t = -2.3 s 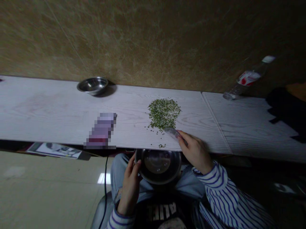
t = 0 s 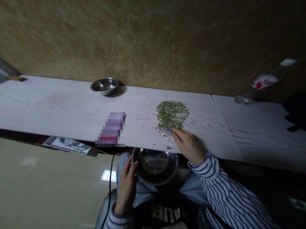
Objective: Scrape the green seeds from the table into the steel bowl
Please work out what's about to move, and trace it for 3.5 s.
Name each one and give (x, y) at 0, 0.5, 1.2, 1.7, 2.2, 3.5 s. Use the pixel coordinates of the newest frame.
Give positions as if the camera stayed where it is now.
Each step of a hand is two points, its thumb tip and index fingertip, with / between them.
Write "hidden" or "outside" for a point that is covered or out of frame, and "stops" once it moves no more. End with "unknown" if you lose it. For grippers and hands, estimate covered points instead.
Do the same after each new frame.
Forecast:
large steel bowl: (155, 165) (156, 165) (159, 166) (165, 169) (162, 171) (156, 165)
clear plastic scraper: (167, 131) (162, 136) (163, 151) (173, 143) (170, 144) (166, 130)
left hand: (136, 160)/(135, 153) (136, 160)/(135, 153) (139, 160)/(139, 153) (146, 163)/(144, 154) (142, 169)/(141, 158) (137, 164)/(136, 154)
right hand: (174, 134)/(168, 129) (171, 137)/(164, 134) (175, 149)/(167, 150) (182, 147)/(177, 142) (180, 149)/(174, 143) (173, 132)/(168, 127)

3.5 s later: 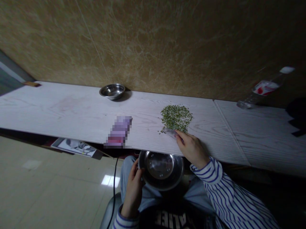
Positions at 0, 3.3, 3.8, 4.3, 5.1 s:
large steel bowl: (161, 169) (153, 168) (153, 168) (161, 171) (163, 173)
clear plastic scraper: (171, 133) (153, 135) (156, 146) (165, 134) (164, 150)
left hand: (143, 166)/(141, 157) (135, 167)/(134, 158) (136, 167)/(134, 158) (144, 169)/(142, 158) unknown
right hand: (178, 136)/(173, 131) (161, 133)/(155, 133) (164, 142)/(158, 144) (173, 136)/(166, 133) (174, 152)/(166, 150)

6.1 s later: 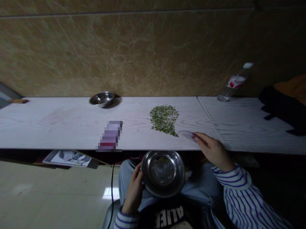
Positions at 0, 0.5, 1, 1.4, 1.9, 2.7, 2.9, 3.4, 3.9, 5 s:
clear plastic scraper: (187, 135) (179, 137) (170, 130) (169, 126) (178, 120) (184, 126) (184, 129) (184, 132) (182, 135) (181, 132)
right hand: (196, 138)/(191, 134) (187, 136)/(181, 136) (175, 127)/(170, 127) (175, 123)/(170, 122) (184, 121)/(181, 119) (190, 128)/(187, 125) (190, 132)/(187, 129) (191, 135)/(187, 132) (190, 137)/(185, 134) (188, 134)/(184, 131)

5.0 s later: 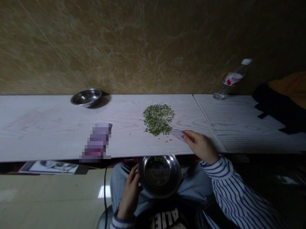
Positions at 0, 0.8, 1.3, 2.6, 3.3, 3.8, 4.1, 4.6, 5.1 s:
clear plastic scraper: (177, 134) (176, 133) (174, 131) (174, 137) (170, 134) (169, 136) (166, 135) (163, 133) (163, 134)
right hand: (185, 136)/(180, 132) (184, 134)/(179, 131) (182, 133)/(177, 129) (182, 138)/(176, 135) (178, 133)/(172, 130) (177, 135)/(170, 133) (175, 135)/(168, 132) (171, 133)/(165, 131) (172, 133)/(165, 132)

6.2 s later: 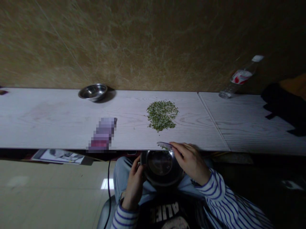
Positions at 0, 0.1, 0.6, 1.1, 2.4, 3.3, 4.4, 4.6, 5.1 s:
large steel bowl: (162, 165) (161, 166) (159, 166) (160, 166) (158, 163) stops
clear plastic scraper: (165, 145) (166, 144) (159, 136) (161, 152) (183, 133) (172, 117) (160, 121) (160, 124) (162, 130)
left hand: (145, 163)/(143, 155) (144, 163)/(143, 155) (141, 164)/(139, 155) (143, 164)/(142, 156) (142, 161)/(139, 154) (140, 159)/(137, 153) (139, 159)/(136, 153) (140, 160)/(137, 153) (142, 160)/(139, 153)
right hand: (175, 148)/(168, 144) (176, 144)/(169, 141) (169, 138)/(162, 137) (172, 152)/(165, 151) (191, 137)/(188, 134) (178, 118)/(175, 116) (165, 119)/(160, 120) (166, 122)/(161, 121) (169, 127)/(163, 127)

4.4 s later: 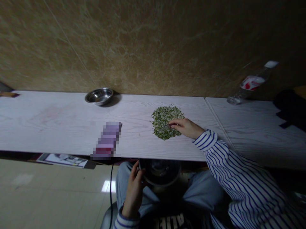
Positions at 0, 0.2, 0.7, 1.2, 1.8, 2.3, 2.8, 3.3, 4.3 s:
clear plastic scraper: (165, 128) (166, 131) (168, 138) (173, 136) (174, 145) (184, 146) (183, 149) (180, 147) (178, 145)
right hand: (172, 126)/(166, 126) (172, 129)/(166, 128) (175, 135)/(169, 134) (181, 137)/(175, 134) (183, 144)/(177, 142) (194, 147)/(189, 145) (192, 149)/(186, 146) (190, 148)/(183, 146) (187, 146)/(181, 144)

